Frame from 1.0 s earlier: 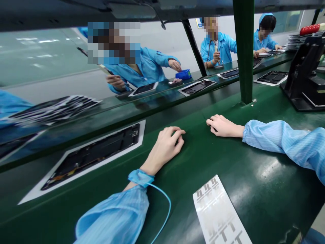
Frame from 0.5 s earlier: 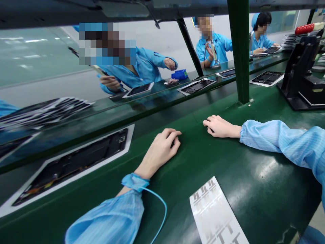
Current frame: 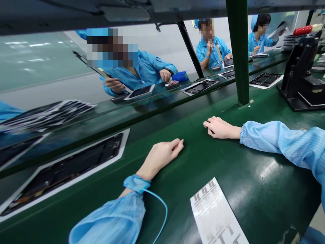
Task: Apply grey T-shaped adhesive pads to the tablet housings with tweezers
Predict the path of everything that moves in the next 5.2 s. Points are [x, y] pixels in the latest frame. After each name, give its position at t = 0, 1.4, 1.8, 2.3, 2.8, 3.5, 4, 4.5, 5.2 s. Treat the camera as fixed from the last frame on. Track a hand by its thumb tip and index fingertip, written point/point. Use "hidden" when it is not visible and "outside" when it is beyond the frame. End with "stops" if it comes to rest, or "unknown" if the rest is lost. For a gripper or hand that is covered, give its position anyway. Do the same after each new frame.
black tablet housing on white foam sheet: [265, 80] [265, 80] [265, 80] [265, 80] [265, 80] [265, 80] [265, 80] [265, 80] [236, 93]
right hand: [207, 131]/[206, 127] [207, 131]/[206, 127] [206, 132]/[206, 128] [206, 132]/[206, 127] [206, 131]/[206, 127] [206, 131]/[206, 127] [206, 131]/[206, 127] [212, 118]/[211, 113] [221, 104]/[222, 99]

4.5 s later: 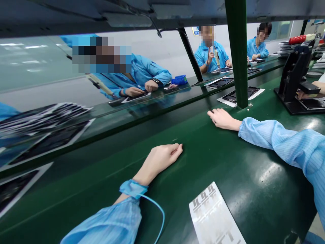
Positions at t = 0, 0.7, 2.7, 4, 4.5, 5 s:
black tablet housing on white foam sheet: [246, 95] [235, 97] [251, 168] [248, 163] stops
white sheet of grey T-shaped pads: [215, 218] [215, 218] [217, 229] [234, 235] [233, 238] [232, 238]
black tweezers: hidden hidden [318, 195] [236, 181] [237, 181] [237, 179]
left hand: [184, 149]/[175, 154] [184, 149]/[175, 154] [207, 223]/[211, 198] [224, 242]/[233, 210] outside/[234, 213] [224, 242]/[235, 217]
right hand: [211, 122]/[210, 116] [220, 107]/[221, 103] [302, 184]/[303, 194] [217, 222]/[233, 208] [221, 207]/[232, 202] [224, 207]/[233, 199]

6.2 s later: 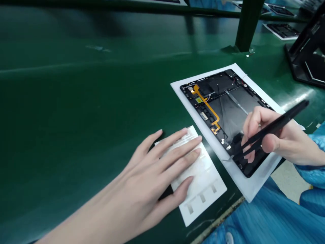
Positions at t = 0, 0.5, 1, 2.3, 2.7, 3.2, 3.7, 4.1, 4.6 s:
white sheet of grey T-shaped pads: [194, 176] [180, 158] stops
black tweezers: [269, 130] [292, 162] [291, 162] [284, 159] [284, 160] [288, 161] [285, 160] [289, 170] [287, 155]
left hand: [187, 177]/[203, 155] [235, 189]/[237, 183] [233, 189]/[237, 185] [234, 192]/[241, 179] [234, 191]/[244, 177] [223, 183]/[239, 172] [219, 178]/[238, 172] [224, 182]/[238, 173] [214, 187]/[234, 176]
right hand: [253, 149]/[257, 143] [261, 155]/[275, 171] [259, 157]/[273, 173] [251, 161]/[264, 172] [248, 161]/[263, 170] [256, 158]/[270, 172] [254, 158]/[268, 174] [254, 165]/[270, 179] [263, 161]/[267, 165]

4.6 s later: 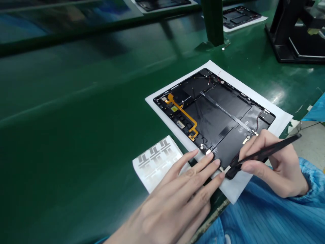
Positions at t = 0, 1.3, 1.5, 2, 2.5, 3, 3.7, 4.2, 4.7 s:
black tablet housing on white foam sheet: [214, 118] [214, 118] [214, 118] [214, 118] [216, 128] [211, 120] hidden hidden hidden
white sheet of grey T-shaped pads: [159, 167] [159, 167] [159, 167] [159, 167] [159, 167] [159, 167] [159, 167] [159, 167] [139, 175]
black tweezers: [264, 152] [267, 137] [267, 137] [298, 111] [263, 126] [271, 127] [275, 126] [272, 125] [186, 41]
left hand: [201, 193]/[221, 179] [208, 192]/[227, 175] [215, 199]/[226, 174] [220, 107]/[225, 94] [179, 79]/[173, 84] [165, 59]/[165, 64] outside [41, 107]/[17, 75] unknown
right hand: [236, 164]/[244, 167] [240, 147]/[249, 149] [241, 147]/[249, 146] [279, 107]/[279, 119] [248, 120]/[256, 131] [262, 119]/[262, 131] [264, 118]/[265, 130] [260, 109]/[262, 130] [175, 48]/[180, 49]

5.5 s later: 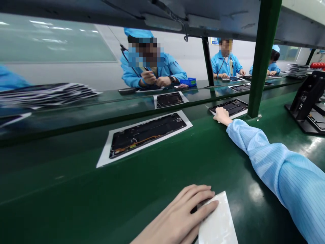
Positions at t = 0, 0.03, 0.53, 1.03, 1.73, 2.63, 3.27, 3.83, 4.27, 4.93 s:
black tablet housing on white foam sheet: [230, 108] [230, 107] [212, 129] [258, 172] stops
white sheet of grey T-shaped pads: [215, 222] [215, 222] [225, 229] outside outside outside outside [222, 225] stops
black tweezers: hidden hidden hidden [302, 193] [242, 223] [241, 205] [256, 201] outside outside outside
left hand: [199, 217]/[220, 206] [198, 217]/[219, 206] [205, 213]/[226, 202] [209, 238]/[220, 208] outside/[237, 242] outside outside/[234, 243] outside outside outside
right hand: [212, 117]/[214, 113] [212, 118]/[214, 113] [227, 135]/[226, 131] [311, 195]/[304, 196] outside [231, 221]/[238, 231] [239, 227]/[255, 227] [292, 226]/outside [292, 235]/outside [292, 230]/outside

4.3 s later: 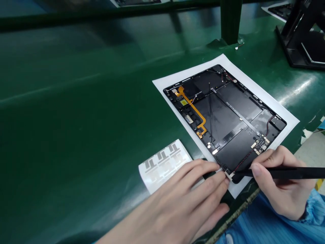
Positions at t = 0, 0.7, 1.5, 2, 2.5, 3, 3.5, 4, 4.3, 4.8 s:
white sheet of grey T-shaped pads: [167, 169] [167, 169] [167, 169] [167, 169] [167, 169] [179, 180] [178, 179] [178, 179] [180, 180] [180, 176]
black tweezers: [282, 174] [283, 174] [283, 166] [276, 166] [275, 167] [275, 164] [277, 167] [279, 174] [276, 171] [267, 156]
left hand: [228, 202]/[229, 189] [224, 199]/[225, 190] [226, 196]/[234, 182] [214, 201]/[231, 185] [224, 198]/[233, 183] [207, 186]/[229, 174] [207, 186]/[231, 174] [222, 201]/[234, 176] [204, 185]/[229, 178] [206, 191]/[225, 183]
right hand: [249, 168]/[262, 182] [250, 164]/[260, 181] [248, 166]/[257, 173] [238, 171]/[251, 180] [239, 169]/[252, 178] [243, 162]/[255, 179] [242, 168]/[254, 181] [241, 175]/[252, 186] [243, 174]/[251, 181] [240, 165]/[248, 169]

